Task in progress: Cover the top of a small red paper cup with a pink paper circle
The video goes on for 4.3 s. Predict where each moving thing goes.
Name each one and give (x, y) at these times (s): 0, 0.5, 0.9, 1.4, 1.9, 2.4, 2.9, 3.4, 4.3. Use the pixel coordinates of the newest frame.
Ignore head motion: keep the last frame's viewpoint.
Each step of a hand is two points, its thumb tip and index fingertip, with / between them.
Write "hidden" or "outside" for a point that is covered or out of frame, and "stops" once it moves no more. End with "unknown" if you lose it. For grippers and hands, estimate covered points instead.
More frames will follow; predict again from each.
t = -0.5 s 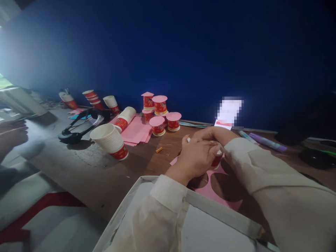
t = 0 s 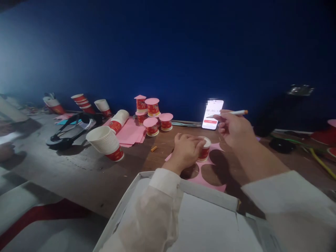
small red paper cup: (204, 148) (202, 149) (202, 147) (171, 132) (167, 133) stops
white marker with orange end: (231, 113) (233, 150) (228, 149) (229, 149) (228, 149) (225, 149) (217, 148) (204, 152) hidden
left hand: (205, 141)/(206, 143) (199, 139)/(189, 124) (209, 152)/(194, 127) (176, 134)/(158, 119) (171, 135)/(156, 121) (173, 136)/(159, 121) (178, 136)/(175, 131) (182, 157)/(183, 154) (182, 155)/(182, 154)
right hand: (218, 114)/(220, 112) (228, 145)/(230, 141) (222, 144)/(222, 141) (223, 144)/(223, 141) (220, 145)/(222, 142) (215, 146)/(218, 143) (211, 145)/(210, 141) (199, 151)/(197, 148) unknown

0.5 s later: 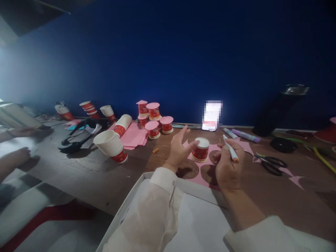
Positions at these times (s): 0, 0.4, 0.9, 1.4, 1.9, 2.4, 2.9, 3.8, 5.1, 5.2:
small red paper cup: (201, 149) (201, 147) (172, 134) (167, 135) stops
white marker with orange end: (230, 149) (226, 149) (227, 149) (226, 149) (224, 149) (216, 148) (204, 153) hidden hidden (204, 155)
left hand: (198, 140)/(188, 126) (209, 152)/(193, 129) (176, 136)/(159, 122) (172, 137)/(157, 124) (174, 138)/(160, 124) (178, 138)/(176, 133) (183, 158)/(184, 155) stops
right hand: (225, 144)/(227, 141) (220, 144)/(221, 141) (221, 144)/(222, 141) (218, 145)/(220, 142) (214, 147)/(217, 143) (210, 145)/(209, 142) (199, 152)/(197, 149) unknown

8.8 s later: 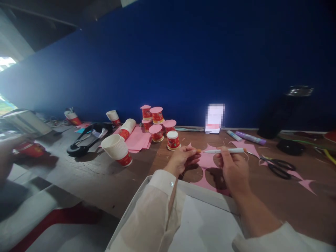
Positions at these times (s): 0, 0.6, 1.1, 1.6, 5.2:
white marker with orange end: (225, 151) (223, 151) (220, 151) hidden (157, 148)
orange marker cap: (198, 152) (202, 152) (203, 154) (201, 153) (148, 152)
left hand: (198, 150)/(197, 150) (202, 152)/(201, 151) (203, 154)/(204, 154) (202, 153)/(200, 153) (190, 161)/(182, 153)
right hand: (221, 144)/(216, 155) (220, 145)/(215, 155) (213, 146)/(213, 155) unknown

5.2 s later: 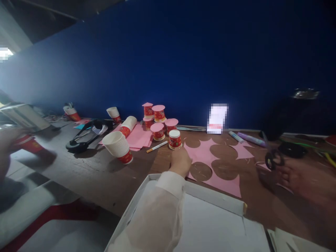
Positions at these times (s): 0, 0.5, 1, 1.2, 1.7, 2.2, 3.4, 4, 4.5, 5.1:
pink paper sheet with circular cutouts: (205, 155) (212, 149) (211, 148) (211, 152) (209, 155) (208, 152) (223, 149) (225, 153) (226, 155) (207, 140)
black-handled scissors: hidden (264, 148) (249, 148) (246, 152) (233, 159) (229, 170) (239, 159) (244, 157) (249, 155) (233, 165)
left hand: (192, 160)/(184, 153) (200, 155)/(198, 155) (206, 154)/(201, 149) (207, 157)/(203, 154) (203, 147)/(202, 153) (202, 148)/(199, 150) (209, 149)/(206, 148) unknown

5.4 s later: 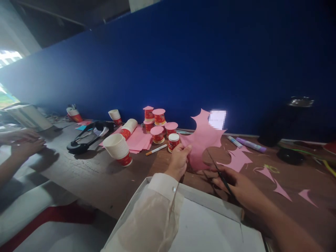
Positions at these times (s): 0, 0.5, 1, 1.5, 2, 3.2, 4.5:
pink paper sheet with circular cutouts: (204, 137) (214, 145) (219, 149) (216, 155) (222, 156) (213, 157) (213, 150)
black-handled scissors: (219, 173) (218, 174) (219, 172) (218, 171) (220, 170) (229, 157) (237, 158)
pointed pink paper offcut: hidden hidden hidden hidden (206, 168) (186, 162) (186, 162)
left hand: (195, 145)/(190, 147) (202, 148)/(198, 151) (205, 150)/(201, 154) (204, 154)/(206, 153) (207, 158)/(206, 160) (212, 165)/(206, 160) (209, 150)/(210, 153)
right hand: (210, 178)/(208, 168) (210, 179)/(208, 169) (212, 179)/(211, 173) (211, 179)/(211, 174) (213, 176)/(221, 183) (227, 159)/(225, 154) (222, 160)/(225, 151)

